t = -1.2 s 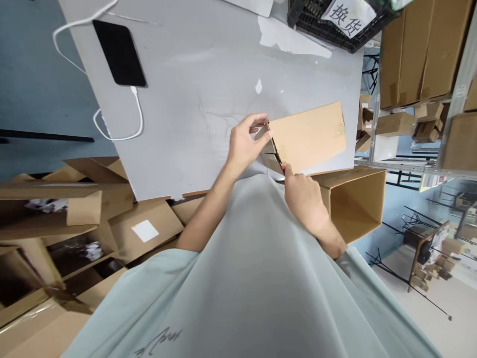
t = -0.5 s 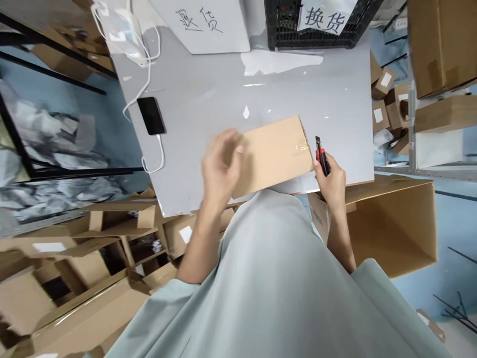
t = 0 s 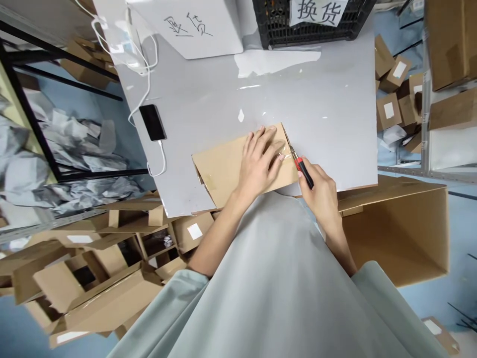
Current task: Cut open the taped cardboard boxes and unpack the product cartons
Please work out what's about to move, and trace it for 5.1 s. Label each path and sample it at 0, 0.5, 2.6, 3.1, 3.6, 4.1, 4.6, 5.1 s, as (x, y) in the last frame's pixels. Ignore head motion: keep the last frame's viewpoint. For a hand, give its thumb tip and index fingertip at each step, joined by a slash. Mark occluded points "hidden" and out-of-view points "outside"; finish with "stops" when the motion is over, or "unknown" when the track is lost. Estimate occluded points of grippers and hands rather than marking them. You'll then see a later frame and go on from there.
long taped cardboard box: (242, 165) (241, 166) (253, 163) (222, 175) (220, 180) (217, 180) (222, 177) (240, 176)
red and black utility knife: (303, 169) (295, 162) (304, 168) (207, 182) (198, 186) (196, 185) (196, 185) (291, 175)
left hand: (283, 157)/(284, 143) (285, 157)/(286, 144) (209, 169)/(214, 160) (202, 194)/(197, 163) (205, 200)/(200, 169) (196, 201)/(196, 167) (196, 201)/(196, 166) (203, 197)/(198, 166)
right hand: (301, 173)/(298, 157) (297, 171)/(296, 157) (296, 175)/(306, 162) (203, 188)/(211, 181) (192, 190)/(207, 187) (192, 189)/(205, 184) (196, 188)/(206, 185) (290, 179)/(293, 176)

